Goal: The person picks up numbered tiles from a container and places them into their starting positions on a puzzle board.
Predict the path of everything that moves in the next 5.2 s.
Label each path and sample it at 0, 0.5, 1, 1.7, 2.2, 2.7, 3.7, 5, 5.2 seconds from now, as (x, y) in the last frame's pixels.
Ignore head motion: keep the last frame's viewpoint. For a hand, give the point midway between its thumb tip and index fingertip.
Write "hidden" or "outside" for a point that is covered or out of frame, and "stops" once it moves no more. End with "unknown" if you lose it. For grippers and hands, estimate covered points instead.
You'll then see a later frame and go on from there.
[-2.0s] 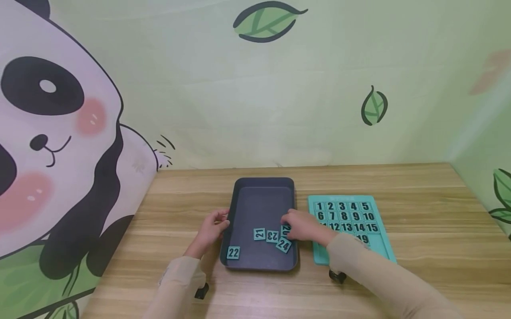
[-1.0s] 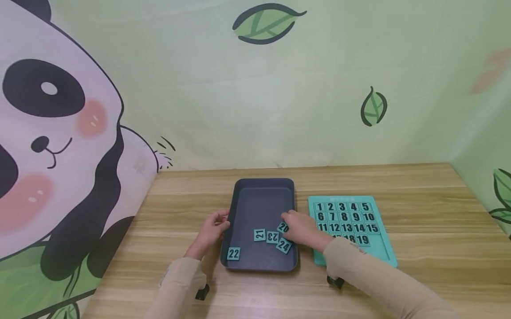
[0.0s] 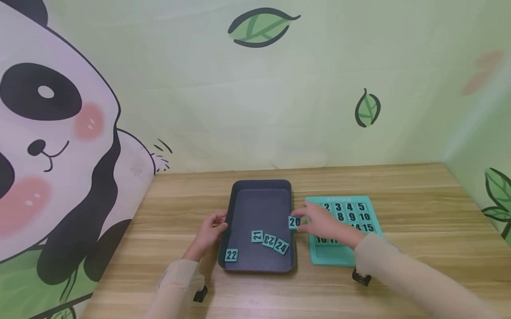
teal number tile 20: (295, 222) (332, 215) (365, 215) (376, 234) (373, 239) stops
right hand: (288, 217) (322, 211) (352, 211) (362, 229) (360, 232) (359, 231) (292, 220) (251, 233) (252, 232)

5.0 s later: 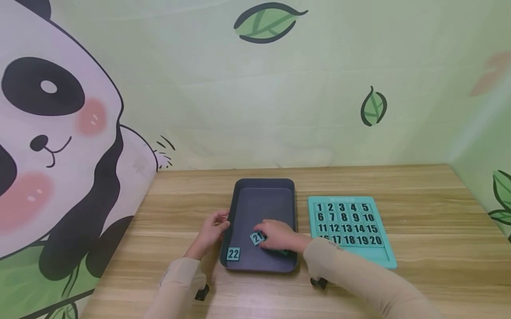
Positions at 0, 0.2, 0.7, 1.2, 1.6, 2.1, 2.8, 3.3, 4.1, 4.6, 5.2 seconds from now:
teal number tile 21: (257, 237) (256, 237) (255, 237) (272, 232) (303, 229) (325, 247) (325, 251) (325, 251) hidden hidden (326, 252)
right hand: (254, 232) (254, 231) (254, 231) (269, 227) (296, 224) (316, 240) (317, 244) (315, 242) (282, 230) (252, 237) (233, 245)

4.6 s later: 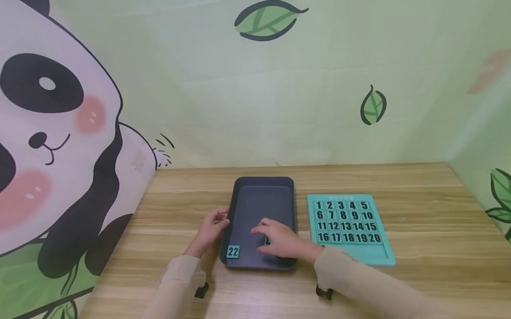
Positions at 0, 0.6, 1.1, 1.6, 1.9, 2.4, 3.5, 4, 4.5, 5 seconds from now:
teal number tile 22: (233, 252) (233, 252) (234, 251) (244, 252) (264, 248) (302, 236) (338, 249) stops
right hand: (252, 235) (233, 243) (233, 245) (243, 245) (261, 241) (296, 230) (329, 242) (327, 243) (320, 238) (289, 226)

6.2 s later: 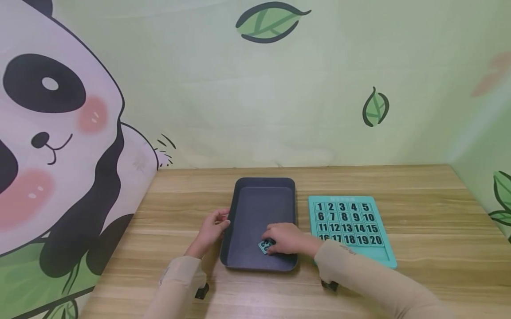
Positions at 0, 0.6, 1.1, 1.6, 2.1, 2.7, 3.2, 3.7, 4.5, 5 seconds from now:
teal number tile 23: (266, 245) (265, 249) (264, 251) (264, 248) (287, 238) (329, 233) (352, 244) (353, 252) stops
right hand: (262, 240) (260, 242) (260, 242) (262, 240) (283, 231) (320, 228) (341, 238) (341, 245) (327, 232) (289, 234)

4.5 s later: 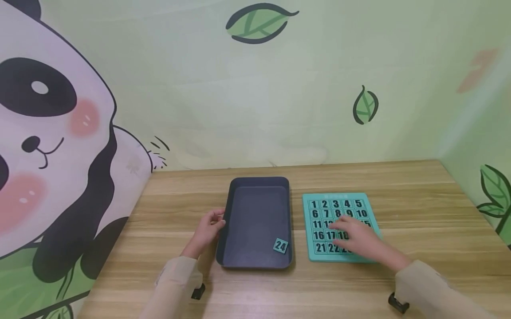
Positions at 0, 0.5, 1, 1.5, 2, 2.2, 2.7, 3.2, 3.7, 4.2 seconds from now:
teal number tile 24: (280, 245) (280, 245) (281, 246) (280, 246) (279, 242) (283, 238) (314, 228) (346, 231) (360, 245) (360, 248)
right hand: (321, 229) (284, 231) (274, 238) (274, 239) (274, 236) (279, 232) (306, 223) (336, 225) (349, 238) (348, 241)

